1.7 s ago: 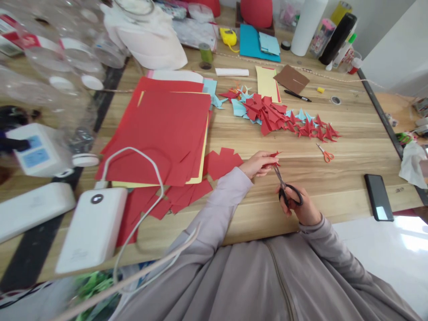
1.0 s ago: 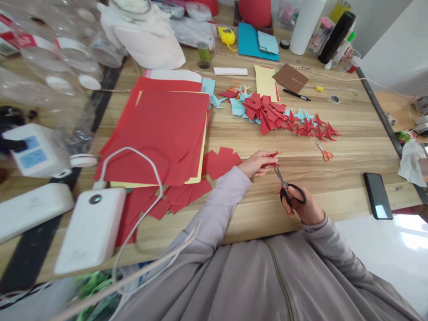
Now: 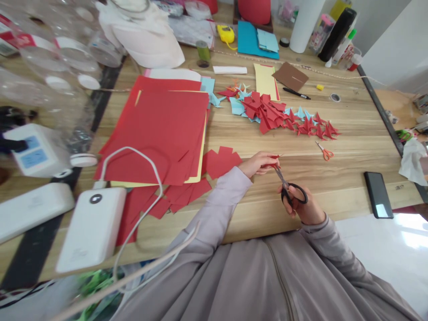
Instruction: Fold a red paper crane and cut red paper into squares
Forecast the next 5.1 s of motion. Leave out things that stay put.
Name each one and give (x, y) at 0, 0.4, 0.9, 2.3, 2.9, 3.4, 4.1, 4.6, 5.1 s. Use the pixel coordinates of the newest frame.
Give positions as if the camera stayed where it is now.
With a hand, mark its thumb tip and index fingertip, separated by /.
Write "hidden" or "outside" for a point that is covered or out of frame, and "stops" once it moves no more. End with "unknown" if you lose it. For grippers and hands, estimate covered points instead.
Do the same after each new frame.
black-handled scissors: (286, 185) (286, 185) (287, 186) (288, 189) (316, 167) stops
red paper crane: (274, 160) (274, 160) (274, 160) (272, 157) (269, 150) (271, 153) stops
left hand: (278, 162)/(279, 166) (275, 165)/(279, 166) (275, 165)/(278, 165) (273, 163)/(276, 163) (271, 160)/(270, 152) (278, 164)/(273, 155) (271, 158)/(280, 156) (272, 158)/(279, 155) (276, 157)/(276, 153)
right hand: (288, 186)/(277, 193) (287, 187)/(277, 193) (288, 187)/(278, 194) (288, 191)/(280, 198) (317, 174)/(320, 169) (273, 157)/(272, 158) (279, 155)/(280, 156) stops

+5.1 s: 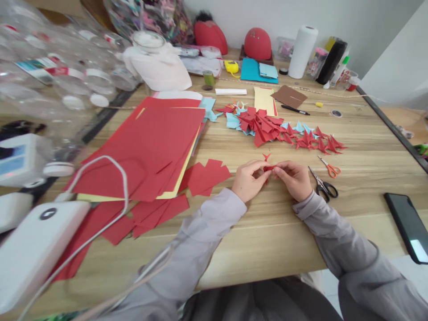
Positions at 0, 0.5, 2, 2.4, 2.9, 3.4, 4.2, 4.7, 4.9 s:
red paper crane: (267, 166) (267, 166) (268, 164) (268, 164) (267, 166) (265, 170) stops
left hand: (270, 171)/(271, 167) (273, 170)/(271, 169) (272, 170)/(274, 170) (271, 170)/(274, 171) (271, 172)/(273, 171) (270, 173)/(270, 177) stops

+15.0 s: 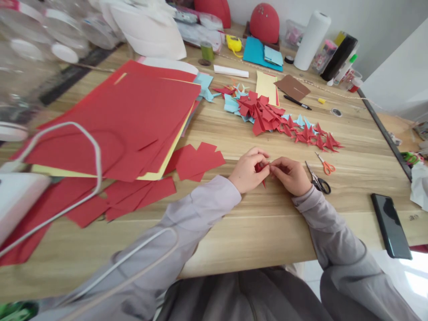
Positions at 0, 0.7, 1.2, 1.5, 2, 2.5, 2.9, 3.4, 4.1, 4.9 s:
red paper crane: (262, 168) (262, 169) (263, 168) (263, 169) (264, 169) (265, 169) (265, 168) (262, 163) (280, 170) (285, 177)
left hand: (267, 167)/(267, 171) (268, 167)/(267, 171) (270, 167)/(268, 171) (269, 167)/(269, 172) (269, 169)/(269, 172) (270, 169)/(271, 172) (271, 170)/(271, 173) (268, 162)/(269, 164) (270, 162)/(272, 158) (284, 183)/(280, 173)
right hand: (269, 168)/(269, 170) (270, 167)/(270, 170) (269, 167)/(270, 170) (271, 167)/(268, 168) (273, 168)/(269, 169) (270, 166)/(271, 168) (269, 166)/(273, 169) (271, 164)/(272, 168) (286, 166)/(286, 166) (291, 170)/(293, 168)

